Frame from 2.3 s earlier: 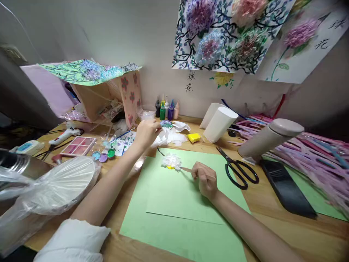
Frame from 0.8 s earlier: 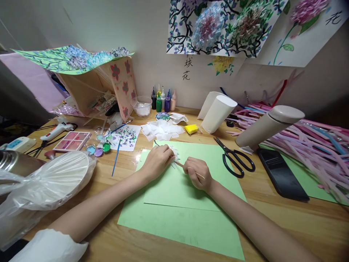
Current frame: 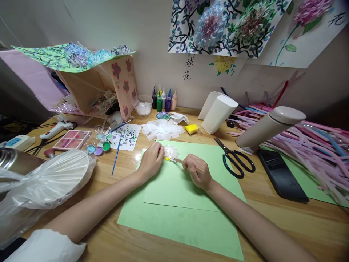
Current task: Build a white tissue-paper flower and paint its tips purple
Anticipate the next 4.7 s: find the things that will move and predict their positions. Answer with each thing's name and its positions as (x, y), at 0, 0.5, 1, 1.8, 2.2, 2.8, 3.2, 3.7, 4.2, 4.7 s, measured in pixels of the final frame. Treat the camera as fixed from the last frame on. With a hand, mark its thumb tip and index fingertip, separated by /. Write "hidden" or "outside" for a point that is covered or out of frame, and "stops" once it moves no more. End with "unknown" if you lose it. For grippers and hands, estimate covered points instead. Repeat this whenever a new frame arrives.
wooden craft stick: (184, 163) (190, 166) (190, 164) (184, 170) (181, 167) (182, 165) (182, 158) (184, 162) (186, 162) (184, 157)
small white tissue piece: hidden hidden (145, 130) (167, 159) (164, 157) hidden hidden hidden hidden hidden
small white tissue piece: hidden hidden hidden hidden hidden hidden hidden hidden (152, 136) (171, 156)
left hand: (163, 147)/(162, 154) (155, 136)/(153, 132) (145, 126)/(146, 127) (168, 155)/(169, 155) (160, 144)/(165, 148) (156, 143)/(161, 149) (156, 143)/(160, 149) (147, 140)/(149, 140) (150, 138)/(149, 141) (169, 157)/(166, 159)
right hand: (188, 161)/(186, 171) (195, 164)/(191, 175) (197, 161)/(192, 173) (184, 171)/(182, 178) (182, 168)/(180, 175) (182, 165)/(180, 173) (185, 153)/(183, 164) (188, 159)/(184, 170) (192, 158)/(186, 170) (188, 153)/(181, 152)

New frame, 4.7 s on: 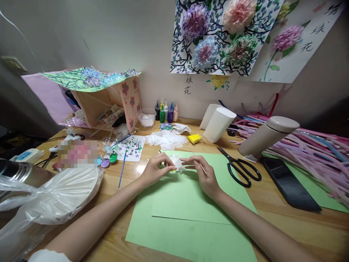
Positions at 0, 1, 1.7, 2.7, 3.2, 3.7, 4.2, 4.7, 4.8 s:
wooden craft stick: (191, 167) (190, 177) (188, 177) (186, 177) (186, 175) (185, 178) (186, 175) (191, 182) (191, 181)
small white tissue piece: (178, 165) (173, 174) (172, 176) (172, 171) (170, 168) hidden hidden hidden hidden
left hand: (176, 167)/(173, 169) (170, 172)/(168, 175) (168, 172)/(167, 174) (168, 167)/(166, 168) (164, 158)/(164, 169) (164, 158)/(164, 170) (164, 158)/(163, 170) (157, 151)/(159, 152) (155, 149)/(155, 145)
right hand: (195, 162)/(188, 161) (202, 178)/(186, 181) (193, 179)/(185, 181) (189, 179)/(183, 182) (188, 171)/(186, 180) (189, 176)/(185, 184) (188, 170)/(184, 180) (198, 180)/(190, 188) (198, 180)/(191, 188)

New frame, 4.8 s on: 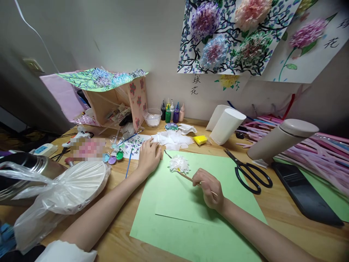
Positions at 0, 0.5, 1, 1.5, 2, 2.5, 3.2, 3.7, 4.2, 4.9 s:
wooden craft stick: (196, 183) (196, 183) (195, 184) (195, 184) (196, 183) (197, 184) (196, 172) (199, 167) (196, 168) (202, 164)
small white tissue piece: hidden hidden hidden hidden (158, 150) (158, 149) (161, 151) (185, 175) (179, 184) (188, 184)
left hand: (160, 149)/(160, 145) (156, 150)/(155, 141) (158, 149)/(158, 141) (154, 145)/(155, 143) (163, 151)/(158, 147) (157, 150)/(158, 152) (159, 150)/(160, 151) (183, 176)/(183, 174) (179, 182)/(177, 176) (215, 188)/(212, 191)
right hand: (203, 182)/(195, 189) (203, 182)/(196, 189) (201, 182)/(195, 190) (202, 182)/(195, 190) (203, 182)/(195, 190) (203, 183)/(195, 190) (199, 178)/(193, 176) (189, 177)/(195, 178) (193, 177)/(193, 179) (289, 184)/(315, 179)

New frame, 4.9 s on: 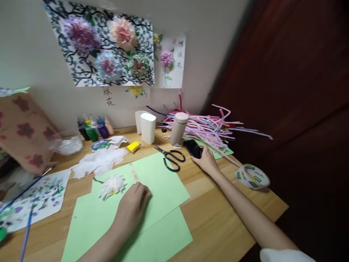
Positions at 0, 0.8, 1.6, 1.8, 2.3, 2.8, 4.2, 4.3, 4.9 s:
wooden craft stick: (134, 173) (134, 173) (134, 173) (134, 173) (134, 173) (138, 176) (131, 193) (129, 197) (125, 206)
small white tissue piece: (123, 209) (132, 202) (131, 204) (130, 205) (129, 206) (118, 208) (111, 204) (111, 201) (111, 200)
left hand: (148, 193)/(148, 197) (169, 180)/(168, 184) (162, 179)/(162, 183) (138, 194)/(134, 195) (128, 208)/(124, 213) (117, 210)/(116, 210) (110, 206)/(111, 205) (107, 206)/(109, 204) (107, 200)/(107, 197)
right hand: (193, 156)/(201, 147) (202, 158)/(206, 148) (209, 147)/(205, 150) (181, 164)/(178, 168) (152, 170)/(146, 168) (137, 180)/(139, 173) (124, 202)/(126, 202) (126, 202)/(125, 207) (121, 208)/(119, 213)

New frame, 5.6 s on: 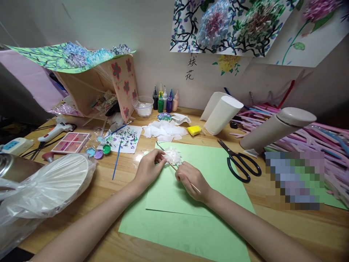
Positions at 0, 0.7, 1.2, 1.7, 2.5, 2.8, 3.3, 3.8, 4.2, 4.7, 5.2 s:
wooden craft stick: (185, 178) (184, 175) (202, 178) (208, 175) (202, 185) (193, 184) (194, 187) (190, 188) (187, 182) (190, 180) (191, 182)
small white tissue piece: hidden hidden hidden (165, 133) (172, 169) (171, 166) (171, 167) (171, 166) (172, 166) hidden hidden
left hand: (165, 159)/(166, 156) (165, 158)/(165, 155) (164, 138)/(163, 134) (164, 132)/(163, 134) (167, 170)/(166, 171) (167, 167)/(165, 169) (167, 166)/(165, 170) (167, 166)/(166, 171) (168, 164)/(167, 164) (156, 152)/(155, 140) (152, 155)/(158, 145)
right hand: (180, 174)/(179, 183) (177, 168)/(180, 180) (194, 171)/(193, 183) (200, 164)/(197, 178) (197, 178)/(195, 190) (184, 176)/(187, 187) (187, 181)/(188, 192) (181, 180)/(184, 189) (179, 175)/(180, 184) (183, 172)/(184, 183) (185, 174)/(186, 185)

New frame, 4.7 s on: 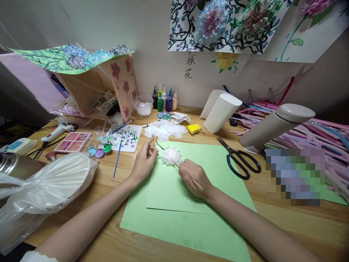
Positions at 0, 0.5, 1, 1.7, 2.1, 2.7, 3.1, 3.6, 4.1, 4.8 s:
wooden craft stick: (189, 176) (189, 178) (188, 175) (194, 180) (197, 176) (187, 169) (195, 167) (190, 173) (189, 169) (185, 173)
small white tissue piece: hidden hidden hidden hidden hidden (176, 169) (177, 169) (175, 171) (172, 164) (170, 163)
left hand: (156, 150)/(155, 138) (152, 153)/(158, 143) (151, 155)/(158, 148) (160, 146)/(162, 143) (159, 138)/(160, 141) (174, 168)/(172, 169) (172, 170)/(171, 173) (171, 171)/(170, 174) (168, 164)/(167, 167) (166, 162)/(165, 165)
right hand: (182, 169)/(184, 180) (184, 171)/(185, 182) (180, 168)/(183, 179) (189, 172)/(190, 184) (195, 169)/(193, 181) (179, 171)/(182, 171) (192, 162)/(186, 166) (187, 168)/(184, 176) (188, 165)/(185, 173) (179, 169)/(179, 174)

